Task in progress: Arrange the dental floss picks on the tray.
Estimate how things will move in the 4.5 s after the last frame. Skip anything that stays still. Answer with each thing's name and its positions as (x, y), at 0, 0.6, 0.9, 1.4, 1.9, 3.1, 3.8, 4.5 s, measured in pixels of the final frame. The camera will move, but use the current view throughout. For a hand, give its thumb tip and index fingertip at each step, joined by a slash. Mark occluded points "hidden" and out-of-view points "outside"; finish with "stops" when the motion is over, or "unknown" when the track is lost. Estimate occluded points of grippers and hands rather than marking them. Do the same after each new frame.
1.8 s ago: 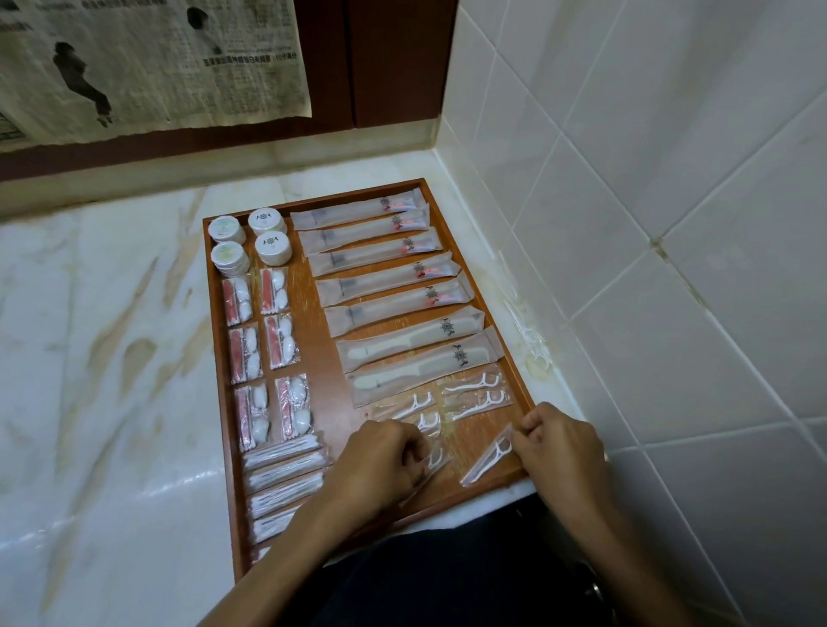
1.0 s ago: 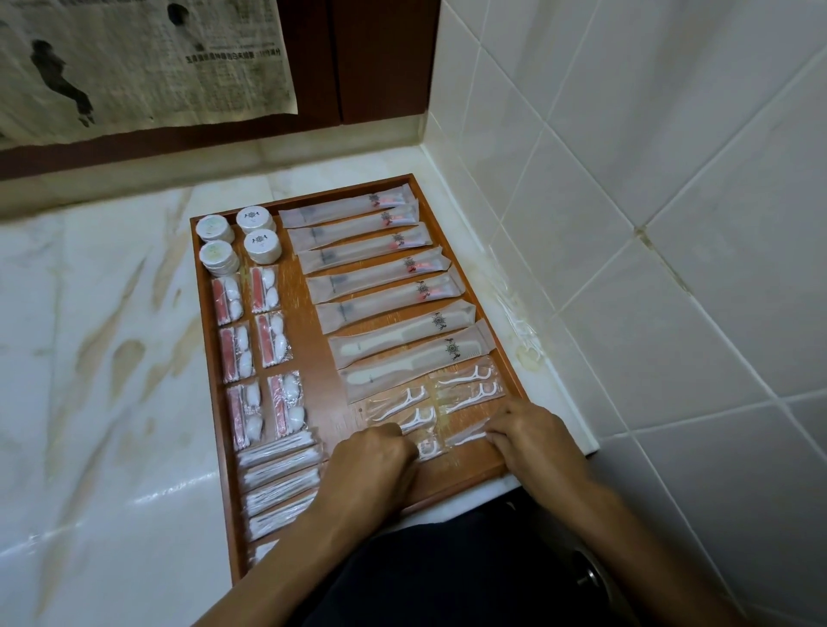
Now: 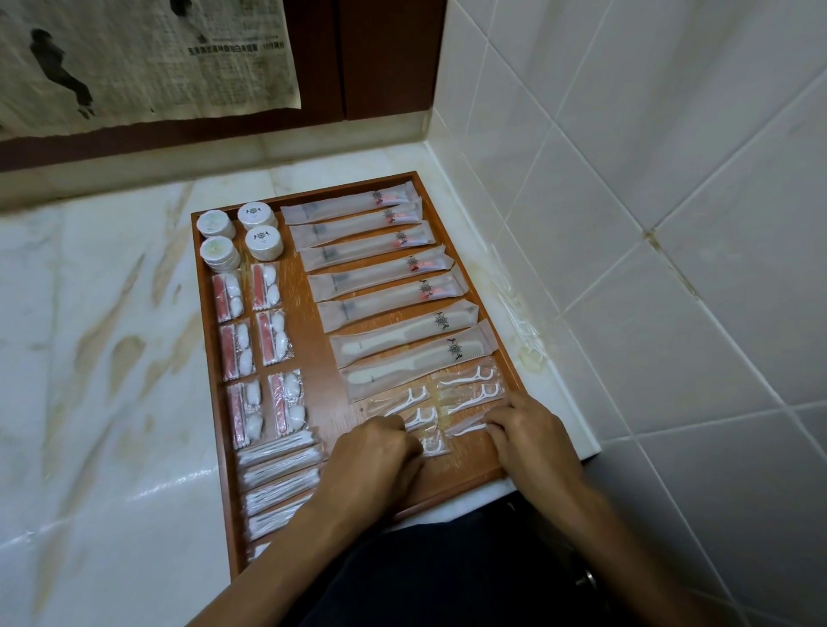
wrapped white floss pick: hidden hidden hidden hidden hidden (494, 240) (436, 276) (397, 393)
wrapped white floss pick: hidden hidden hidden hidden hidden (510, 297) (509, 314) (476, 396)
left hand: (424, 447)/(419, 451) (424, 443)/(420, 446) (425, 444)/(416, 453) (422, 430)/(417, 438) (450, 317)/(454, 317) (482, 235)/(497, 227) (428, 281)/(445, 265) (387, 398)/(398, 391)
right hand: (487, 419)/(480, 419) (489, 422)/(485, 422) (490, 415)/(483, 417) (499, 410)/(493, 403) (531, 339)/(529, 325) (516, 312)/(520, 303) (497, 330)/(492, 326) (475, 424)/(483, 381)

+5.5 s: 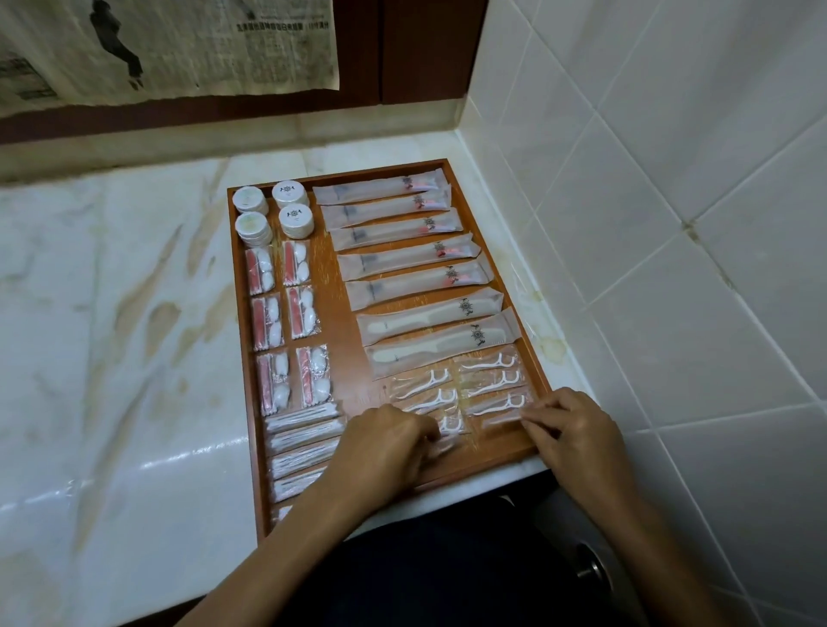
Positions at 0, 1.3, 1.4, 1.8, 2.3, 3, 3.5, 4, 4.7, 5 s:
wrapped white floss pick: (442, 445) (459, 452) (459, 450) (460, 451) (458, 451) (447, 451) stops
wrapped white floss pick: hidden hidden hidden hidden hidden hidden hidden hidden (500, 282) (476, 312)
left hand: (434, 434)/(437, 431) (446, 447)/(426, 452) (443, 447)/(425, 455) (441, 450)/(424, 459) (442, 449)/(424, 460) (447, 418)/(438, 430) (490, 287)/(499, 283) (517, 279)/(530, 268) (500, 271)/(509, 272) (448, 315)/(459, 337)
right hand: (525, 428)/(521, 413) (512, 415)/(522, 421) (512, 415)/(523, 420) (512, 414)/(524, 420) (515, 413)/(523, 424) (538, 393)/(540, 404) (561, 319)/(564, 308) (531, 317)/(533, 313) (535, 327)/(536, 330) (547, 324)/(538, 335)

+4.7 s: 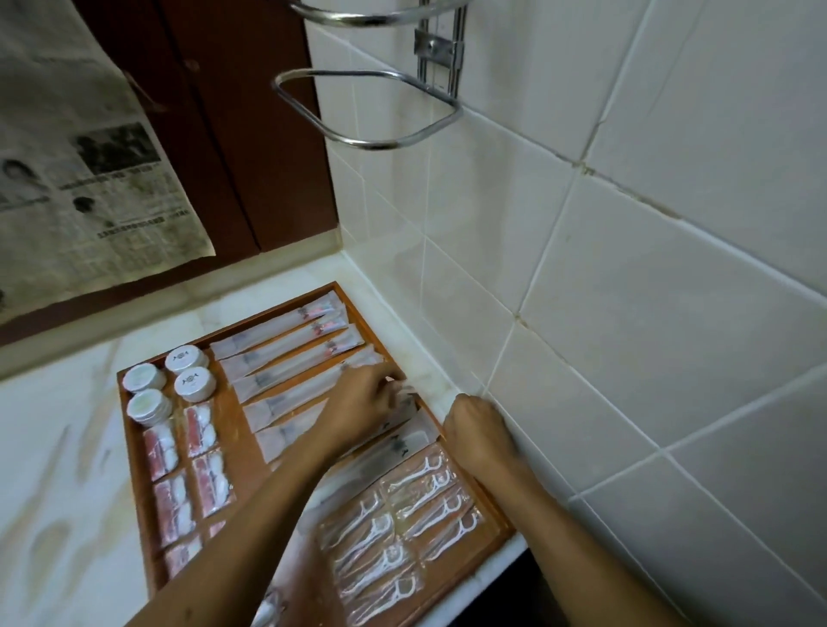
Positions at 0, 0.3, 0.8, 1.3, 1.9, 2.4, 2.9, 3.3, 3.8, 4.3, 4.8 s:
wrapped white floss pick: (375, 569) (375, 569) (375, 569) (375, 569) (375, 569) (375, 569) (372, 583) (362, 579) (344, 608) stops
wrapped white floss pick: (384, 599) (384, 599) (384, 599) (384, 599) (384, 599) hidden hidden hidden (393, 567) stops
wrapped white floss pick: (402, 389) (382, 431) (350, 534) (384, 611) (398, 610) (384, 613) stops
wrapped white floss pick: hidden (444, 411) (415, 507) (447, 523) (460, 515) (455, 507) (458, 511) (456, 511) (455, 511) (458, 514) (437, 553)
left hand: (397, 381)/(407, 378) (355, 444)/(369, 464) (337, 548)/(344, 563) (373, 622)/(380, 610) (368, 621)/(383, 624) (358, 567)/(354, 544) (362, 561)/(353, 532) (353, 553)/(346, 523) (376, 596)/(373, 599) (381, 576)/(373, 579) (372, 567)/(369, 574)
right hand: (452, 418)/(455, 420) (453, 419)/(449, 432) (432, 522)/(407, 522) (445, 538)/(439, 531) (455, 525)/(472, 536) (461, 518)/(471, 529) (458, 523)/(472, 537) (455, 522)/(471, 536) (456, 521)/(469, 537) (458, 525)/(474, 534) (452, 548)/(464, 563)

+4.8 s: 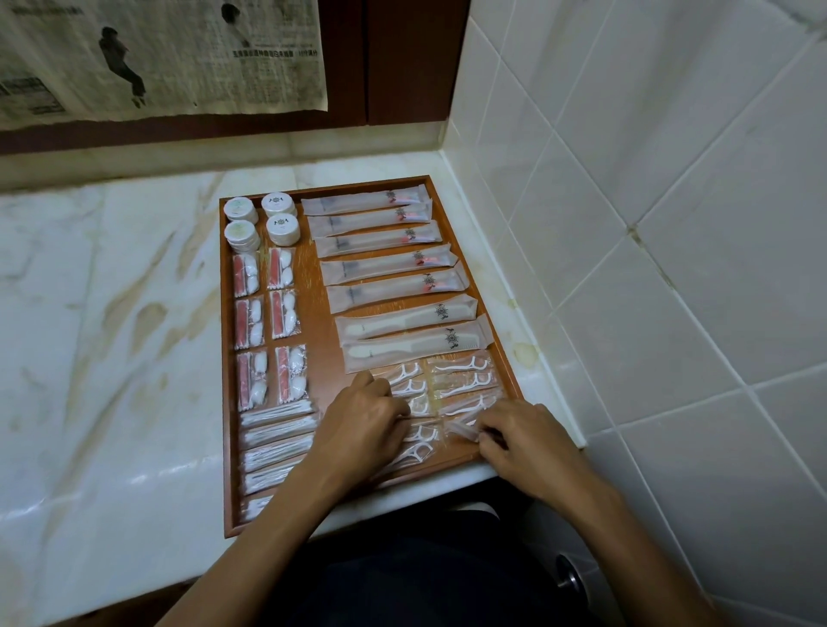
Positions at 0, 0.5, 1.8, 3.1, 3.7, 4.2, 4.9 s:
wrapped white floss pick: (465, 430) (458, 415) (456, 423) (473, 435) (483, 411) (478, 449) (476, 452)
left hand: (405, 421)/(401, 427) (393, 422)/(385, 428) (408, 455)/(384, 457) (402, 451)/(394, 465) stops
right hand: (481, 430)/(488, 446) (476, 420)/(478, 430) (475, 428)/(468, 431) (501, 439)/(489, 440) (500, 409)/(487, 403) (502, 459)/(489, 448) (487, 447)/(479, 449)

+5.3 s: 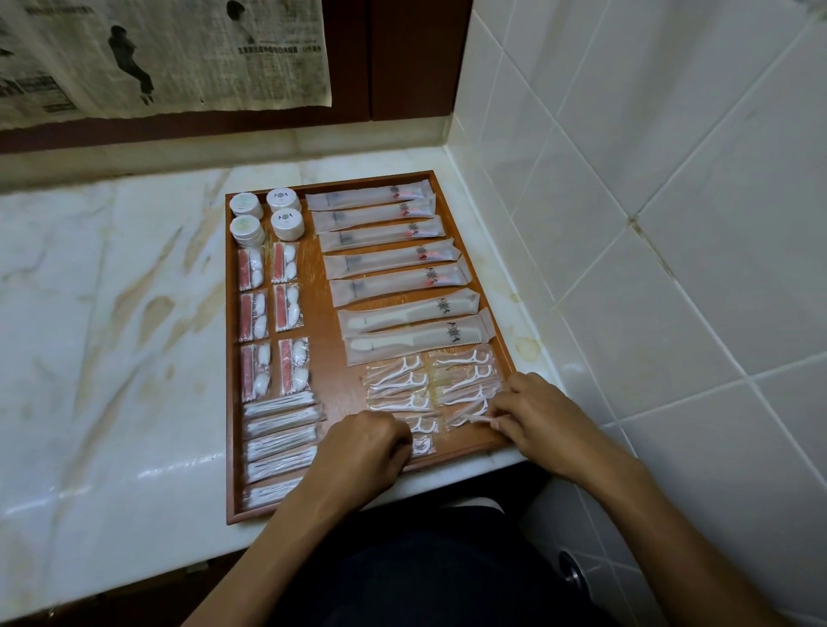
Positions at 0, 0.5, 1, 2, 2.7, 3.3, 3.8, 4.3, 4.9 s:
wrapped white floss pick: (421, 445) (421, 445) (422, 445) (404, 448) hidden hidden hidden hidden hidden
wrapped white floss pick: (482, 419) (479, 438) (471, 435) (483, 429) hidden hidden hidden hidden hidden
left hand: (404, 441)/(399, 454) (404, 442)/(397, 454) (405, 442)/(400, 453) (403, 397)/(404, 400) (320, 225)/(322, 238) (326, 220)/(320, 220) (320, 209)/(318, 215) (318, 203)/(315, 218) (328, 199)/(323, 212)
right hand: (488, 416)/(485, 415) (500, 430)/(466, 427) (502, 451)/(467, 439) (489, 377)/(471, 381) (433, 230)/(418, 236) (419, 221)/(414, 208) (431, 191)/(426, 179) (416, 205)/(412, 198) (398, 206)/(394, 211)

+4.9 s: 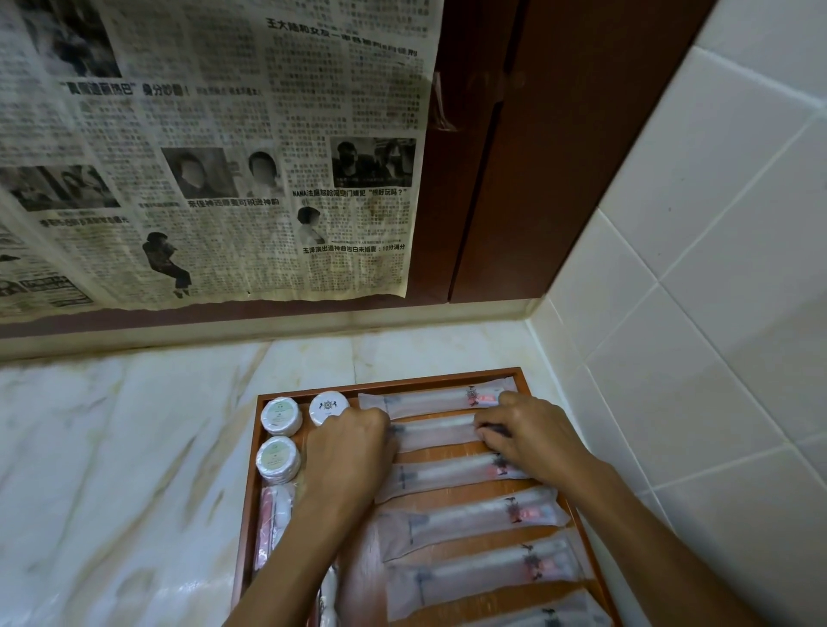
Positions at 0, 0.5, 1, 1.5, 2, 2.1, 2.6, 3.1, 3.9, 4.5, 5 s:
toothbrush in frosted wrapper: (470, 520) (470, 520) (470, 520) (470, 520) (470, 520) (466, 519) (462, 512) (457, 508) (469, 515) stops
toothbrush in frosted wrapper: (486, 573) (486, 573) (486, 573) (486, 573) (486, 573) (486, 573) (486, 573) (486, 573) (484, 565) (474, 543) (475, 544)
left hand: (389, 421)/(380, 432) (393, 462)/(386, 471) (392, 468)/(378, 494) (394, 463)/(376, 487) (395, 492)/(382, 499) (397, 512)/(385, 519) (380, 522)/(369, 546) (379, 514)/(376, 536) (419, 602)/(394, 590) (406, 561)/(395, 558) (406, 558)/(402, 550)
right hand: (479, 427)/(471, 429) (528, 449)/(518, 446) (517, 466)/(507, 457) (521, 458)/(521, 453) (530, 475)/(521, 475) (526, 499)/(517, 496) (522, 512)/(512, 500) (517, 506)/(506, 492) (555, 565)/(548, 559) (547, 549)/(541, 535) (546, 552)/(538, 533)

